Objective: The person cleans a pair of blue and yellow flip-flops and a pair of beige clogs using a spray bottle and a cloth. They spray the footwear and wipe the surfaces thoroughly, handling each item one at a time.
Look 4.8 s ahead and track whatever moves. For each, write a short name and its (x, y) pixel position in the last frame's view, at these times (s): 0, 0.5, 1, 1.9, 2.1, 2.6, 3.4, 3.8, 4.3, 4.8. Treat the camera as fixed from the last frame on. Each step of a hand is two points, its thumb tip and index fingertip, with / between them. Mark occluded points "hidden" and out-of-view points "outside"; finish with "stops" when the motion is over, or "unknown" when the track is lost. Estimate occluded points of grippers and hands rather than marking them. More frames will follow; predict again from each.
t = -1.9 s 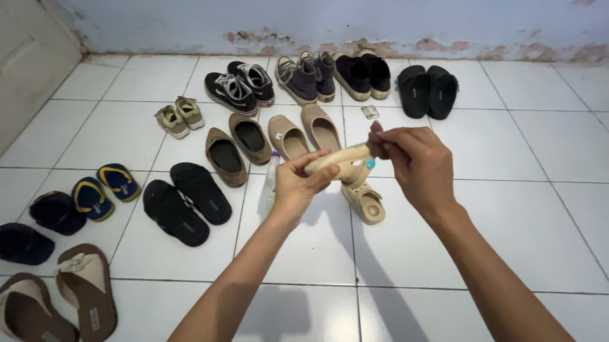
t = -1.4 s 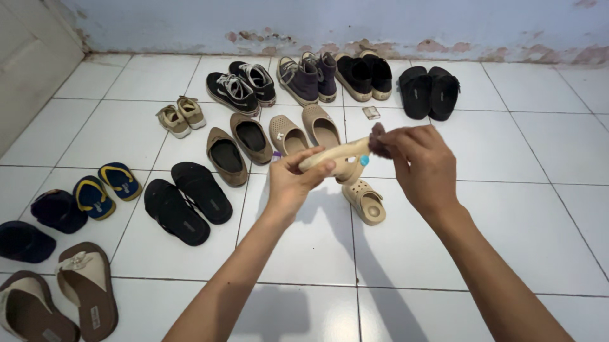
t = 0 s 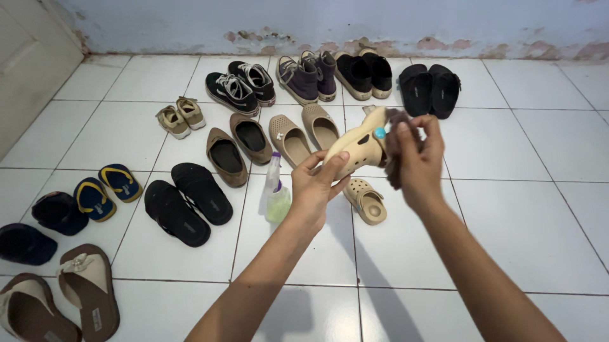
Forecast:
small beige clog with blue rivets: (360, 147) (369, 136) (372, 151) (384, 148) (382, 151) (363, 153) (364, 162) (363, 179) (357, 184) (356, 176)
dark brown cloth: (396, 144) (420, 143) (425, 154) (412, 152) (407, 158) (458, 143) (435, 145) (388, 150) (375, 162) (375, 159)
left hand: (342, 156)/(340, 155) (358, 143)/(358, 145) (360, 164)/(358, 166) (377, 172)/(369, 162) (375, 174)/(369, 168) (349, 173)/(345, 168) (350, 185)/(342, 169) (357, 191)/(350, 178) (347, 194)/(341, 182) (352, 193)/(343, 180)
right hand: (401, 125)/(406, 128) (436, 134)/(440, 131) (447, 143)/(448, 141) (408, 147)/(420, 150) (399, 154)/(416, 157) (494, 125)/(485, 129) (448, 124)/(442, 128) (375, 157)/(379, 146) (380, 166)/(379, 161) (375, 169)/(375, 164)

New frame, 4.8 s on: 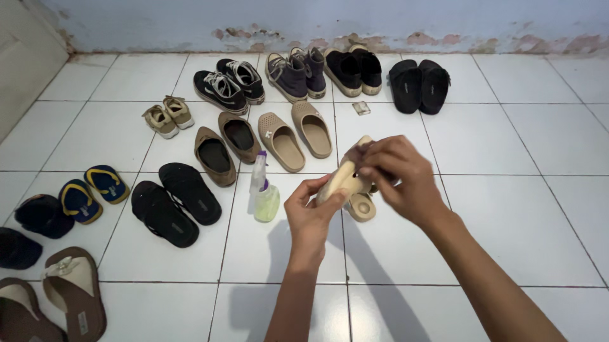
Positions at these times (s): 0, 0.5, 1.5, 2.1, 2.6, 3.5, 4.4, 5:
small beige clog with blue rivets: (345, 177) (340, 184) (351, 181) (345, 177) (338, 187) (331, 186) (326, 172) (338, 151)
dark brown cloth: (363, 160) (366, 154) (384, 170) (377, 164) (366, 160) (362, 151) (371, 172) (367, 171)
left hand: (341, 193)/(333, 181) (336, 190)/(333, 180) (325, 196)/(338, 191) (357, 192)/(326, 180) (356, 202)/(326, 191) (355, 201)/(320, 184) (313, 179)/(326, 185) (323, 167)/(315, 162)
right hand: (363, 170)/(363, 165) (355, 179)/(359, 169) (385, 162)/(383, 147) (382, 171)/(384, 150) (368, 168)/(360, 155) (360, 169)/(349, 155) (372, 151)/(363, 147) (375, 156)/(372, 140)

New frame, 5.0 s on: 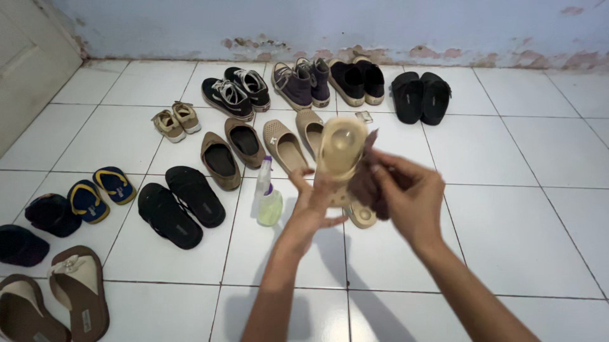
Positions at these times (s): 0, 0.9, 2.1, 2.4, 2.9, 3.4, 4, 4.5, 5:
small beige clog with blue rivets: (340, 160) (328, 154) (317, 153) (314, 150) (314, 151) (308, 141) (306, 148) (298, 144) (296, 152)
dark brown cloth: (368, 179) (402, 162) (344, 193) (355, 203) (347, 152) (354, 199) (327, 182) (366, 161) (333, 164)
left hand: (325, 175)/(318, 171) (313, 158)/(317, 153) (319, 158)/(315, 148) (320, 155)/(313, 144) (309, 138)/(310, 135) (303, 130)/(293, 126) (307, 138)/(298, 140) (299, 128)/(296, 130) (299, 135)/(300, 139)
right hand: (376, 164)/(373, 149) (418, 149)/(410, 142) (348, 194)/(338, 180) (361, 192)/(350, 186) (343, 164)/(342, 145) (352, 199)/(346, 187) (342, 199)/(331, 192) (373, 148)/(374, 149) (344, 172)/(347, 156)

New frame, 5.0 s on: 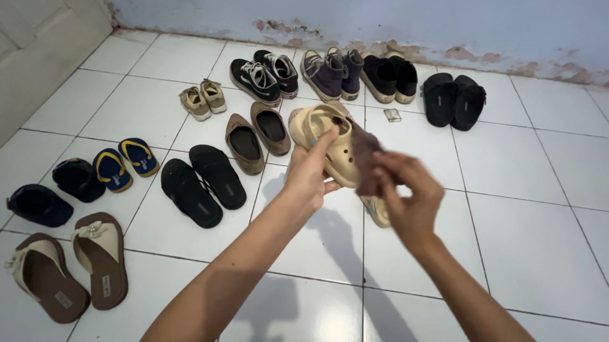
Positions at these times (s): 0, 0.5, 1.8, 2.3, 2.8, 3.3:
small beige clog with blue rivets: (329, 144) (337, 144) (344, 153) (357, 167) (353, 196) (350, 176)
dark brown cloth: (367, 161) (401, 173) (399, 176) (402, 168) (405, 201) (415, 197)
left hand: (336, 128)/(334, 132) (336, 124)/(338, 125) (346, 139)/(339, 131) (363, 165)/(357, 147) (353, 219)/(359, 176) (336, 178)/(340, 155)
right hand: (377, 172)/(384, 155) (417, 167)/(424, 153) (400, 164)/(401, 153) (416, 150)/(414, 144) (396, 162)/(380, 157) (417, 164)/(400, 150)

